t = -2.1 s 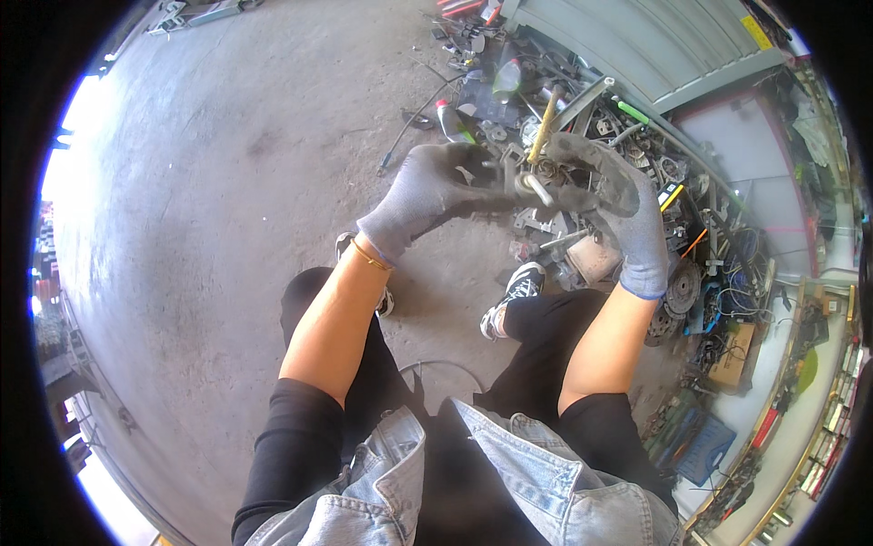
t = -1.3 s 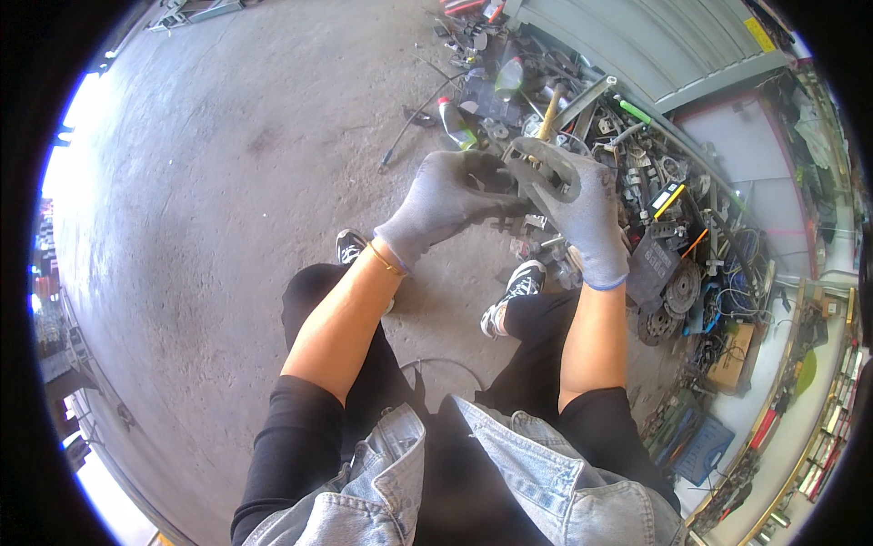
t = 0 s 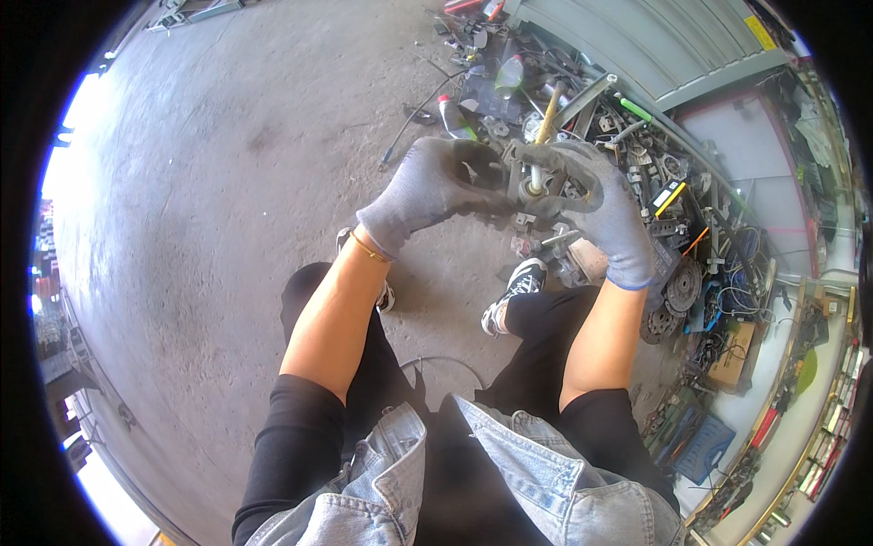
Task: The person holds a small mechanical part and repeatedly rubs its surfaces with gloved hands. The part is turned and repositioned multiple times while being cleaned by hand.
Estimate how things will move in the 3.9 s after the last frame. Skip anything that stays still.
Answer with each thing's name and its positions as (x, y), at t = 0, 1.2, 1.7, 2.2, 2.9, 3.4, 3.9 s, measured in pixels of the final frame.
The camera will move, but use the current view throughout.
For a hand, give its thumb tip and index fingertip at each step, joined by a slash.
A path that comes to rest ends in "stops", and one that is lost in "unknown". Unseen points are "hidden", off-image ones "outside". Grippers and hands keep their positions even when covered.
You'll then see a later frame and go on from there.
metal ball joint with stud: (529, 176) (523, 179) (523, 178) (521, 166) (509, 153) (520, 188) (513, 171)
left hand: (508, 204)/(498, 172) (512, 196)/(495, 173) (522, 204)/(502, 179) (509, 184)/(491, 166) (502, 171)/(479, 150) (502, 198)/(490, 175) (522, 195)/(508, 171)
right hand: (535, 213)/(535, 151) (545, 212)/(540, 152) (535, 164)/(529, 129) (537, 163)/(531, 135) (519, 165)/(535, 148) (545, 224)/(535, 158) (519, 166)/(518, 134)

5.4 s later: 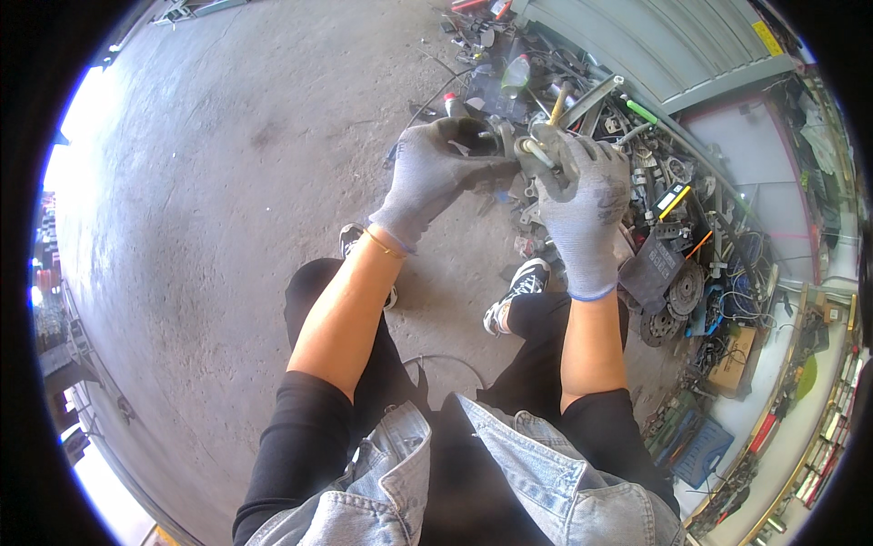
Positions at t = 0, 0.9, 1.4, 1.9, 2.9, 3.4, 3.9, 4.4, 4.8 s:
metal ball joint with stud: (516, 146) (533, 182) (539, 182) (521, 154) (525, 175) (525, 176) (524, 165) (522, 156) (519, 157)
left hand: (508, 164)/(489, 143) (527, 197)/(514, 166) (523, 197)/(514, 170) (513, 171)/(491, 153) (507, 191)/(491, 168) (528, 202)/(512, 177) (511, 177)/(497, 152) (514, 173)/(490, 154) (499, 174)/(486, 148)
right hand: (529, 163)/(543, 130) (527, 203)/(527, 139) (558, 155)/(552, 114) (551, 160)/(546, 123) (542, 216)/(543, 147) (529, 168)/(532, 124) (548, 162)/(540, 131) (541, 177)/(548, 133) (539, 173)/(553, 125)

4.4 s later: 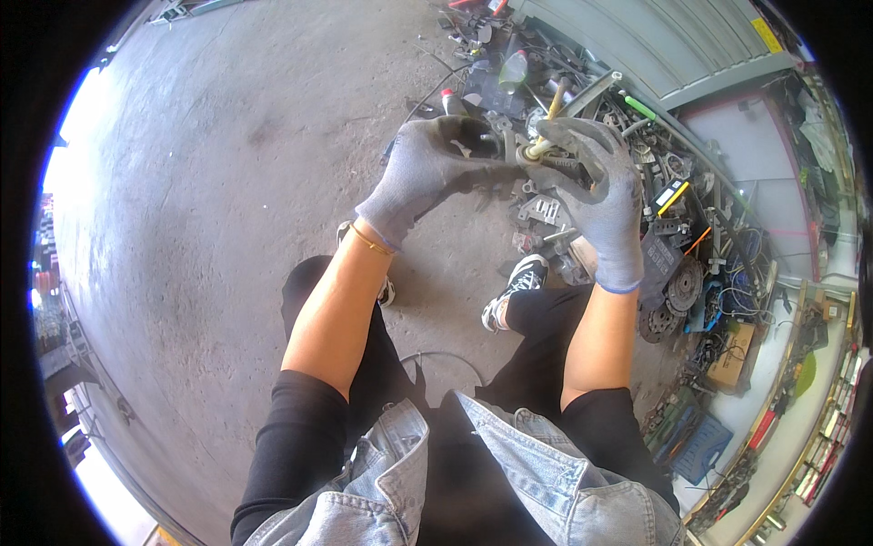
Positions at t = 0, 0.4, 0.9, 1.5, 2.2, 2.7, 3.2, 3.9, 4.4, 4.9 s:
left hand: (511, 168)/(488, 149) (497, 169)/(483, 143) (510, 168)/(485, 150) (515, 183)/(505, 160) (517, 162)/(499, 138) (520, 168)/(499, 145) (503, 165)/(488, 150) (518, 187)/(508, 162) (520, 189)/(508, 168) (525, 198)/(511, 178)
right hand: (539, 172)/(545, 128) (536, 169)/(551, 119) (537, 193)/(536, 130) (527, 153)/(528, 122) (539, 160)/(541, 127) (547, 168)/(549, 137) (526, 168)/(526, 144) (517, 179)/(518, 143) (529, 153)/(527, 132) (549, 165)/(539, 134)

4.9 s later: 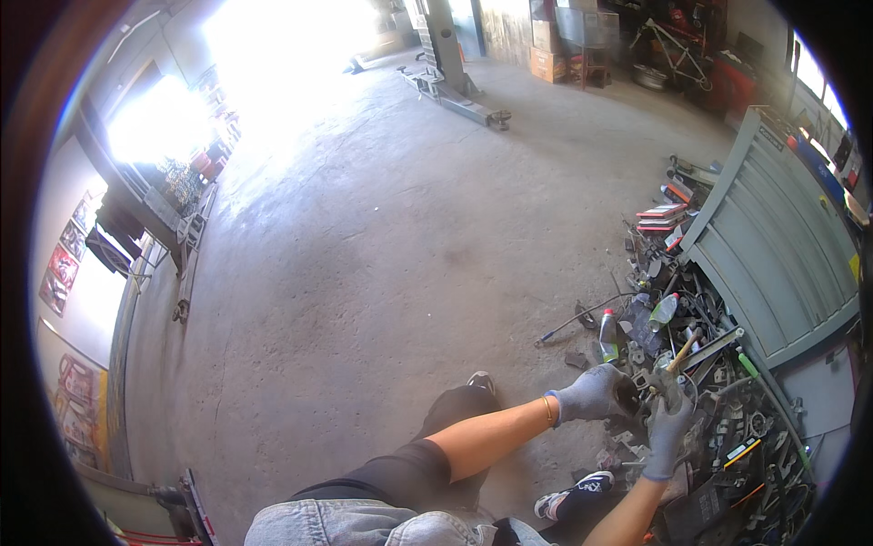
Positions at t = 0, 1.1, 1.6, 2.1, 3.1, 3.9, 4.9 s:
left hand: (631, 419)/(629, 402) (631, 399)/(623, 385) (633, 390)/(624, 373) (626, 400)/(621, 383) (625, 406)/(624, 389) stops
right hand: (658, 401)/(661, 375) (642, 410)/(665, 375) (648, 398)/(664, 379) (636, 419)/(649, 390) (642, 385)/(646, 373) (638, 402)/(648, 377) (636, 411)/(658, 381)

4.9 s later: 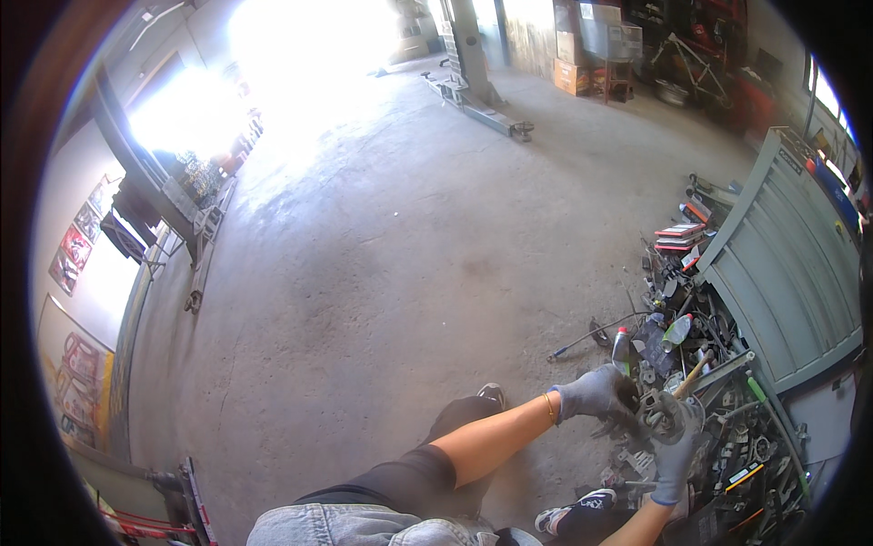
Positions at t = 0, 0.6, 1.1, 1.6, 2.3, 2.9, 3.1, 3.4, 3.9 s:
left hand: (636, 425)/(630, 410) (631, 411)/(629, 391) (630, 406)/(626, 392) (633, 404)/(623, 395) (633, 402)/(620, 396) (626, 408)/(622, 397) (625, 408)/(621, 398) (624, 406)/(621, 398) (632, 406)/(624, 396)
right hand: (644, 431)/(668, 402) (644, 422)/(656, 404) (645, 418)/(653, 405) stops

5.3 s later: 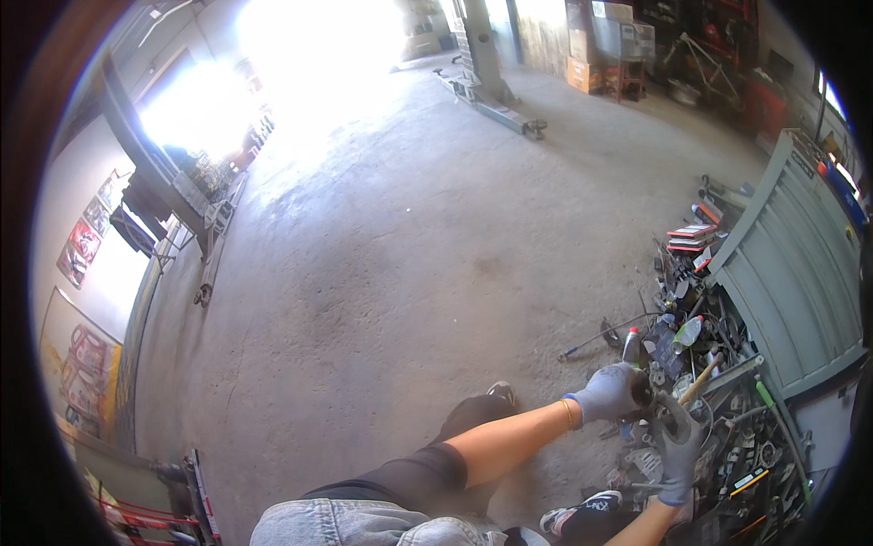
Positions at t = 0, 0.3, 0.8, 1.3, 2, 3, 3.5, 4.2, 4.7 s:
metal ball joint with stud: (659, 403) (658, 411) (659, 408) (661, 407) (660, 404) (660, 414) (657, 408) (653, 426) (652, 428)
left hand: (647, 408)/(638, 395) (643, 426)/(643, 409) (651, 422)/(647, 408) (650, 426)/(644, 414) (647, 413)/(648, 399) (650, 408)/(644, 396) (650, 403)/(641, 393) (644, 427)/(644, 414) (641, 442)/(647, 425)
right hand: (652, 424)/(666, 399) (650, 445)/(673, 404) (660, 417)/(666, 400) (670, 417)/(681, 397) (670, 422)/(682, 403) (668, 423)/(692, 401) (662, 419)/(683, 401) (655, 455)/(669, 419) (646, 478)/(664, 418)

